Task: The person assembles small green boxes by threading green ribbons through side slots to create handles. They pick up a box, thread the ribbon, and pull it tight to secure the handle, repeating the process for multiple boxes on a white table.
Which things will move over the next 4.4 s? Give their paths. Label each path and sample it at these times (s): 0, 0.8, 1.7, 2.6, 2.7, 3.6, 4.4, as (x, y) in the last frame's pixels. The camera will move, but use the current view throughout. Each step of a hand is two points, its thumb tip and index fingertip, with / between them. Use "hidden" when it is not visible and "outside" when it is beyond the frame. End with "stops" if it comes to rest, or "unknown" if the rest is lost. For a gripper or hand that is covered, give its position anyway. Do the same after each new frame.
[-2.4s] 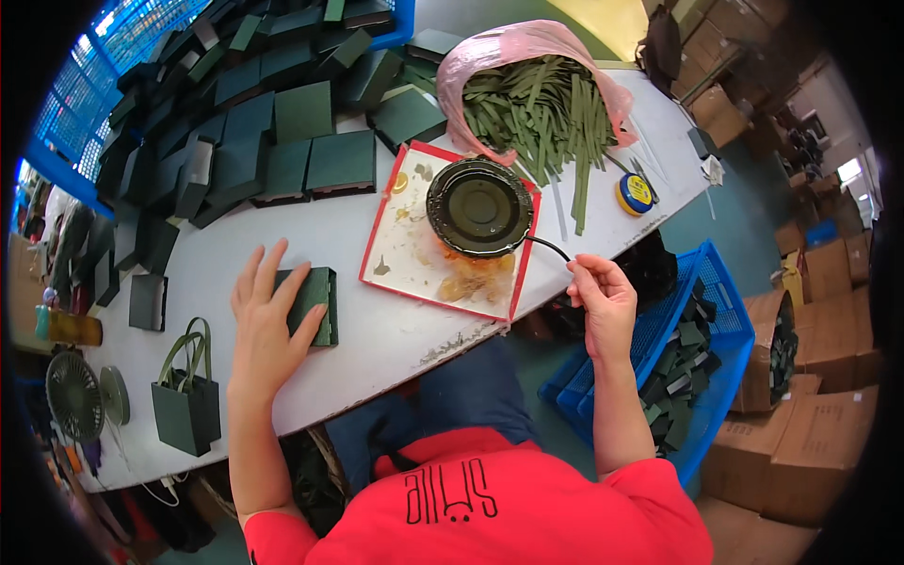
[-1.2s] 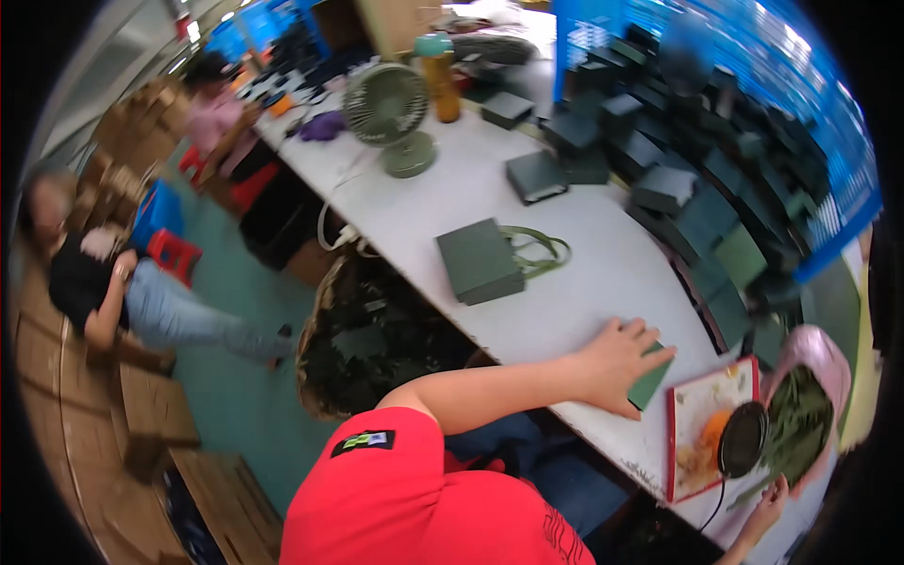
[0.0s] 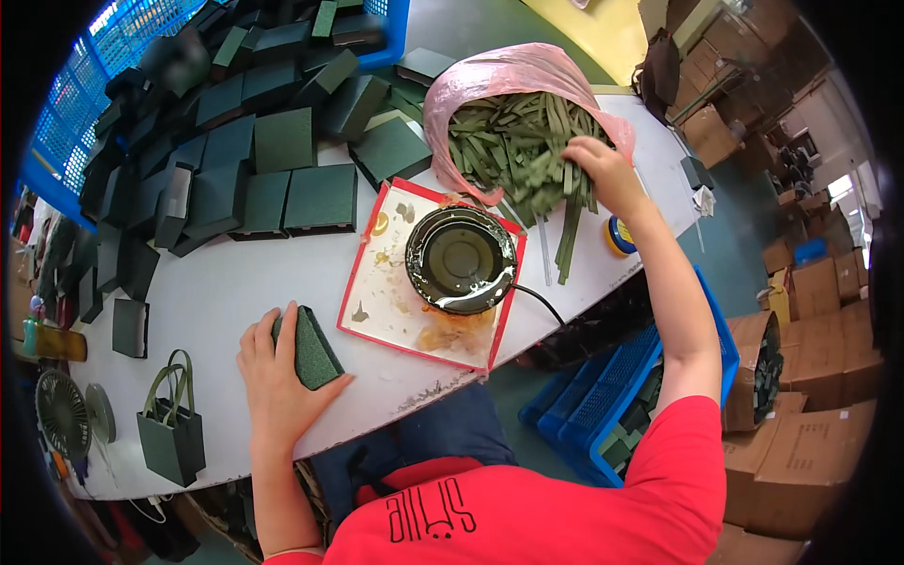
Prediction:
small dark green box: (307, 349) (305, 351) (304, 343) (309, 351) (312, 356) (344, 407) (362, 422)
green ribbon: hidden (551, 270) (560, 329) (509, 295) (509, 295) (403, 434) hidden
right hand: (583, 167)/(567, 152) (583, 270)/(564, 260) (563, 333)/(551, 323) (507, 296)/(503, 306) (507, 295)/(503, 305) (407, 439)/(411, 438) (388, 444)/(406, 450)

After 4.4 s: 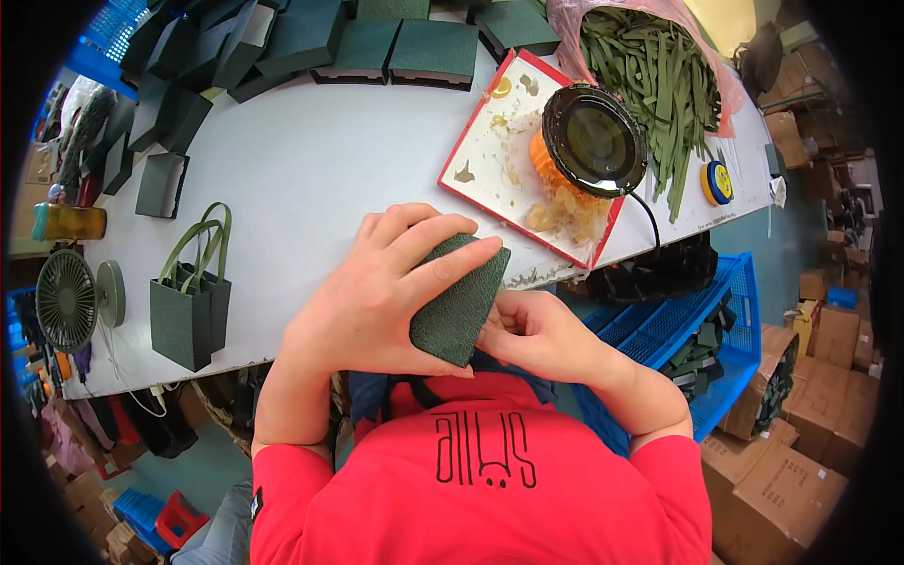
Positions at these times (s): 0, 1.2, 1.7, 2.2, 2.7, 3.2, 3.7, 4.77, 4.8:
small dark green box: (456, 299) (450, 282) (473, 292) (427, 302) (481, 302) (479, 301) (477, 309) (481, 329) (475, 327)
green ribbon: hidden (496, 317) (521, 319) (549, 304) (582, 286) (576, 283) (543, 326) (517, 350) (517, 350)
left hand: (457, 359)/(490, 244) (463, 337)/(471, 225) (488, 353)/(486, 223) (444, 361)/(435, 249) (482, 360)/(500, 251) (483, 360)/(502, 248) (482, 367)/(506, 251) (475, 384)/(513, 268) (475, 383)/(509, 264)
right hand: (471, 334)/(487, 346) (547, 272)/(526, 277) (529, 325)/(496, 318) (647, 267)/(632, 255) (638, 203)/(623, 218) (627, 194)/(619, 211) (591, 271)/(582, 283) (516, 300)/(518, 322) (521, 297)/(518, 319)

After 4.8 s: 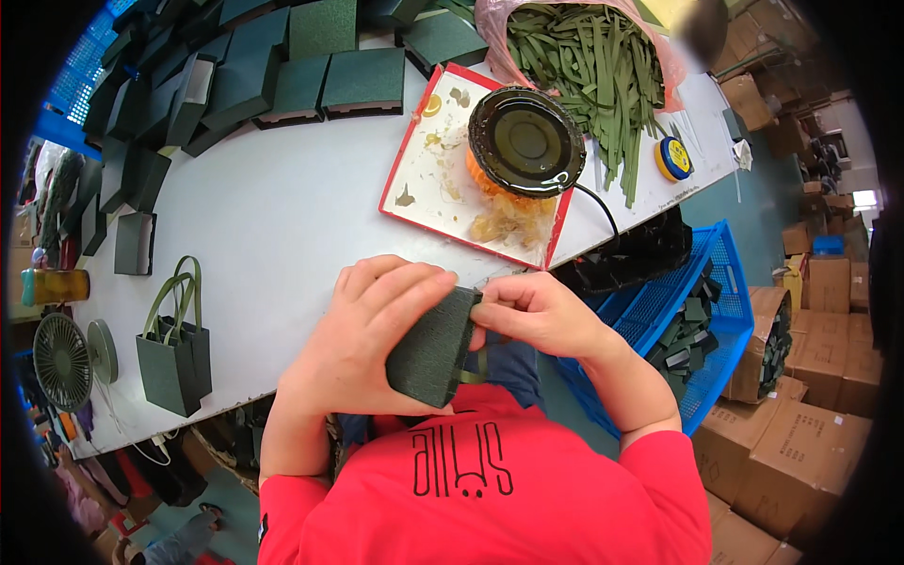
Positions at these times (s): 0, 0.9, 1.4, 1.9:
small dark green box: (429, 346) (305, 280) (304, 262) (318, 275)
green ribbon: (479, 362) (384, 224) (251, 210) (327, 250)
left hand: (442, 398)/(449, 281) (335, 320)/(300, 236) (265, 276)/(251, 290) (334, 325)/(336, 290)
right hand: (475, 310)/(476, 331) (633, 190)/(634, 189) (629, 155)/(633, 160) (648, 169)/(655, 191)

